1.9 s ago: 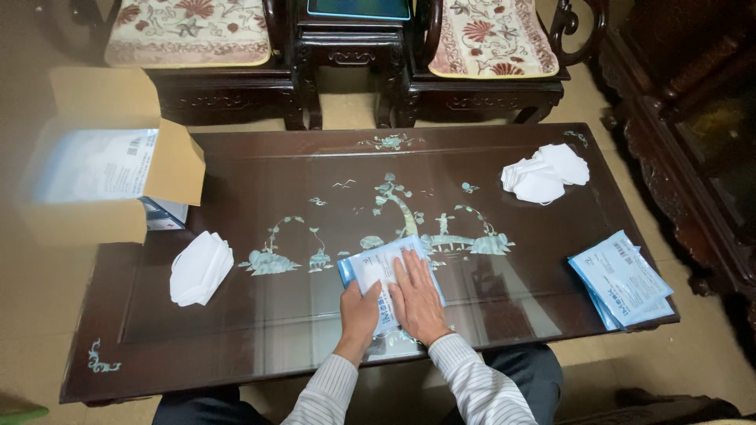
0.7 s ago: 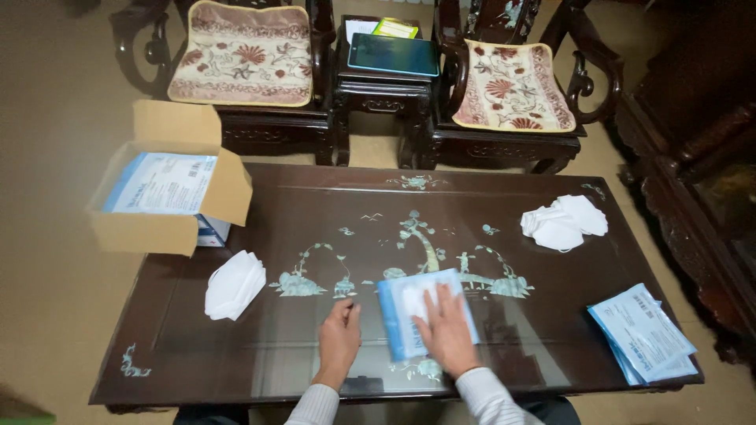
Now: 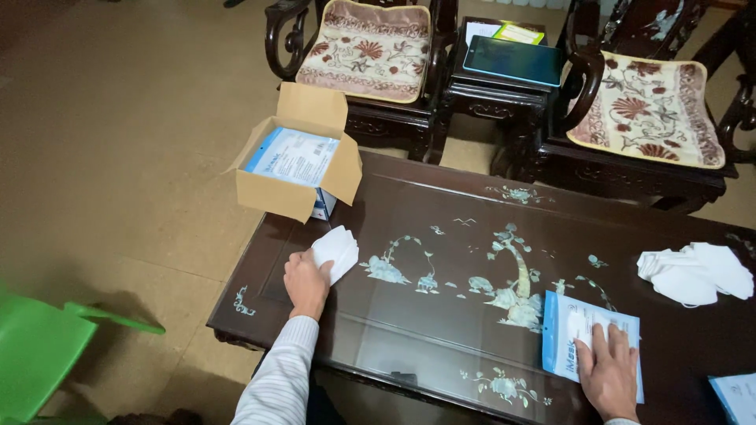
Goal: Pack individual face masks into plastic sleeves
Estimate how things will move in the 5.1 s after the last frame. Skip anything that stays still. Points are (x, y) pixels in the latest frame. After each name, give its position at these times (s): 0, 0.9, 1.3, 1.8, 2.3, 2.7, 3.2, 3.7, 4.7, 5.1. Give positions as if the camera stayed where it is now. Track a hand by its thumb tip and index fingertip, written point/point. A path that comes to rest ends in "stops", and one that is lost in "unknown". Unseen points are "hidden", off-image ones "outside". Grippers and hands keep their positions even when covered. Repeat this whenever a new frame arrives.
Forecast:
blue and white plastic mask sleeve: (592, 345) (593, 347) (593, 347) (593, 347) (593, 347) (593, 347) (593, 346) (592, 346) (493, 330) (494, 329)
white folded face mask: (333, 254) (473, 313) (462, 298) (464, 298) (461, 330) (460, 311) (465, 315) (465, 316) (467, 326) hidden
left hand: (330, 265)/(311, 252) (458, 311)/(460, 309) (457, 310)/(455, 310) (459, 314)/(458, 312) (456, 324)/(453, 302) (458, 310)/(457, 307) (461, 311)/(461, 308) (460, 313)/(463, 309) (465, 304)/(480, 314) (489, 323)/(489, 322)
right hand: (579, 345)/(596, 326) (516, 317)/(504, 306) (472, 310)/(469, 315) (472, 315)/(468, 315) (474, 324)/(470, 315) (482, 319)/(485, 308) (547, 335)/(569, 331) (559, 341)/(565, 339) (504, 328)/(517, 305) (505, 331)/(519, 303)

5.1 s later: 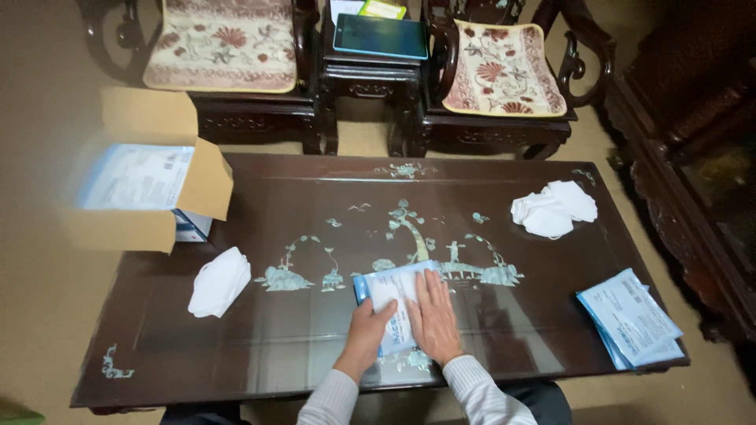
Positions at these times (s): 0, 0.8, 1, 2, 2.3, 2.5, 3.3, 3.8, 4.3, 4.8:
blue and white plastic mask sleeve: (399, 305) (401, 305) (401, 306) (465, 292) (488, 289) stops
white folded face mask: (219, 282) (219, 282) (219, 282) (219, 282) (219, 282) (224, 275) (224, 276) (246, 267) (370, 282) (367, 279)
left hand: (395, 301)/(395, 299) (390, 304)/(393, 298) (389, 305)/(392, 305) (349, 304)/(347, 296) (277, 286)/(278, 280) (222, 292)/(198, 284) (222, 294)/(196, 282) (237, 285)/(235, 281) (364, 289)/(362, 291) (366, 295)/(366, 296)
right hand: (411, 303)/(419, 273) (404, 311)/(408, 280) (402, 313)/(406, 281) (459, 298)/(470, 272) (481, 293)/(486, 271) (480, 293)/(488, 272) (480, 293)/(487, 271) (477, 293)/(499, 267) (378, 287)/(376, 289) (373, 294)/(372, 297)

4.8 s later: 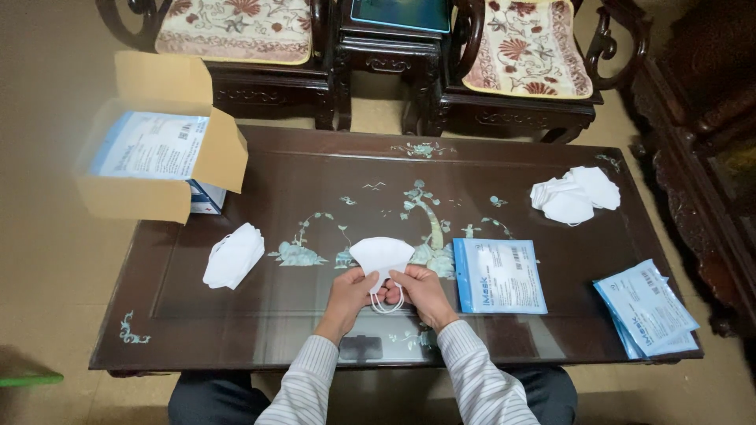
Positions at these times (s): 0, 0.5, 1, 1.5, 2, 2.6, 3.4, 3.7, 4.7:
blue and white plastic mask sleeve: (499, 276) (499, 276) (499, 276) (501, 274) (445, 274) (416, 279) stops
white folded face mask: (382, 257) (379, 286) (378, 275) (378, 278) (401, 290) (383, 282) hidden hidden hidden
left hand: (380, 273)/(379, 275) (358, 262)/(376, 262) (378, 271)/(375, 270) (376, 272)/(377, 271) (401, 282)/(404, 283) (378, 259)/(387, 271) (419, 273)/(406, 273) (409, 282)/(400, 288) (404, 283)/(400, 288)
right hand: (387, 273)/(385, 275) (390, 278)/(392, 270) (442, 264)/(448, 254) (470, 278)/(479, 275) (429, 286)/(431, 287) (411, 280)/(423, 257) (414, 283)/(422, 257) (415, 282)/(421, 257) (408, 283)/(414, 259)

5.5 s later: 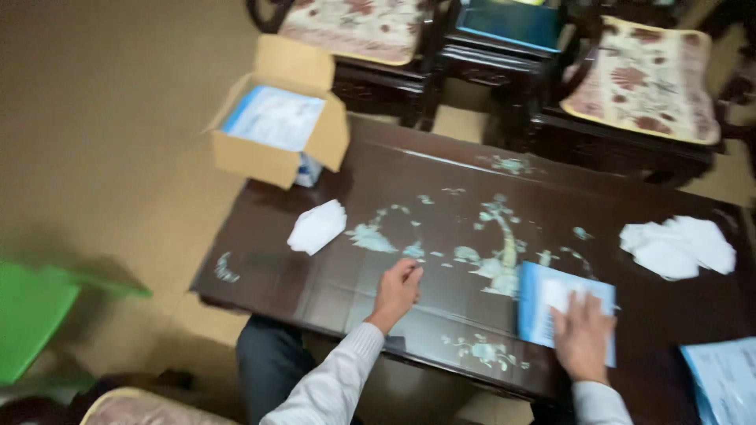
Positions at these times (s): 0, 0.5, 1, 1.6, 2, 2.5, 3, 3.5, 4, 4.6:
blue and white plastic mask sleeve: (567, 312) (572, 314) (575, 314) (580, 315) (580, 315) (580, 315) (580, 315) (579, 314) (505, 288) (476, 291)
white folded face mask: (317, 227) (316, 222) (320, 223) (438, 261) (435, 257) (440, 280) (434, 271) (436, 274) (459, 290) (443, 282)
left hand: (416, 269)/(416, 260) (315, 241)/(297, 229) (316, 241)/(297, 220) (428, 257)/(420, 263) (437, 271)/(435, 270) (433, 276)/(434, 268) (438, 267)/(431, 266) (437, 267)/(434, 266) (460, 285)/(454, 284) (449, 268)/(446, 275)
right hand: (551, 312)/(569, 291) (560, 313)/(578, 295) (561, 312)/(580, 296) (462, 273)/(457, 271) (450, 271)/(450, 269) (456, 276)/(453, 272) (506, 280)/(513, 274) (544, 307)/(553, 308) (490, 291)/(491, 293) (480, 285)/(498, 265)

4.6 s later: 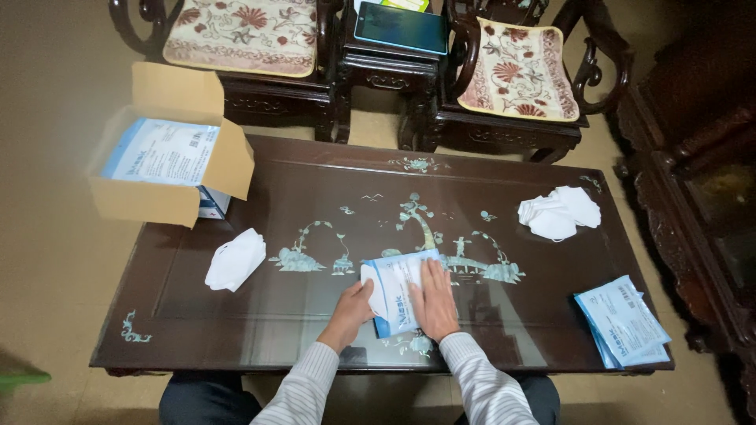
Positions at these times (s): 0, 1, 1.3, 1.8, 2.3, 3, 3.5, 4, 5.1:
blue and white plastic mask sleeve: (406, 292) (411, 288) (413, 288) (413, 290) (411, 291) (496, 280) stops
white folded face mask: (235, 260) (235, 260) (235, 260) (235, 260) (235, 260) (242, 253) (241, 256) (331, 262) (385, 268)
left hand: (377, 276)/(377, 283) (400, 286)/(401, 286) (401, 286)/(403, 288) (398, 285)/(396, 294) (349, 286)/(347, 283) (239, 271)/(220, 263) (238, 275)/(219, 270) (307, 269)/(307, 263) (381, 282)/(374, 283)
right hand: (410, 284)/(422, 262) (414, 290)/(423, 263) (410, 292)/(418, 265) (405, 294)/(411, 266) (407, 293)/(413, 271) (489, 280)/(496, 263) (489, 280)/(496, 263) (485, 283)/(495, 264) (391, 281)/(389, 285)

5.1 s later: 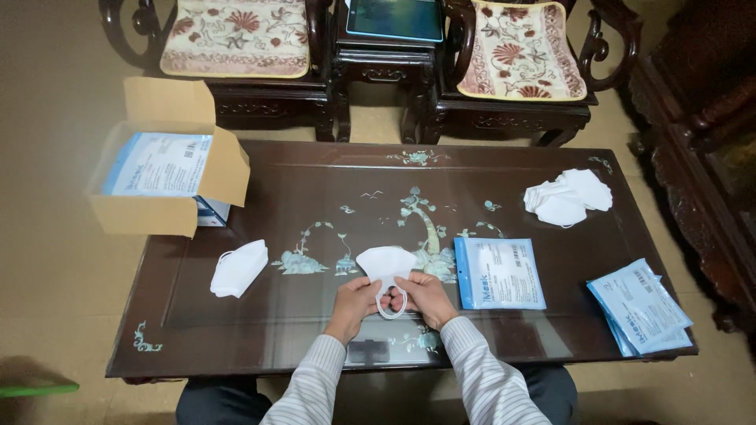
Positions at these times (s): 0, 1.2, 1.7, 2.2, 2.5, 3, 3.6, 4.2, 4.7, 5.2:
blue and white plastic mask sleeve: (500, 274) (500, 274) (499, 271) (496, 272) (443, 276) (415, 289) stops
white folded face mask: (386, 266) (381, 291) (381, 289) (385, 294) (405, 296) (382, 294) hidden hidden hidden hidden
left hand: (383, 280)/(377, 281) (356, 268)/(380, 269) (384, 279)/(379, 280) (388, 281)/(384, 283) (405, 286)/(401, 289) (377, 275)/(387, 290) (414, 268)/(412, 274) (406, 286)/(401, 291) (409, 281)/(405, 283) (405, 286)/(402, 289)
right hand: (392, 279)/(391, 282) (398, 282)/(401, 275) (464, 270)/(484, 256) (471, 278)/(475, 276) (431, 291)/(432, 290) (398, 299)/(406, 291) (412, 288)/(424, 262) (413, 289)/(421, 264) (410, 292)/(418, 265) (408, 292)/(414, 266)

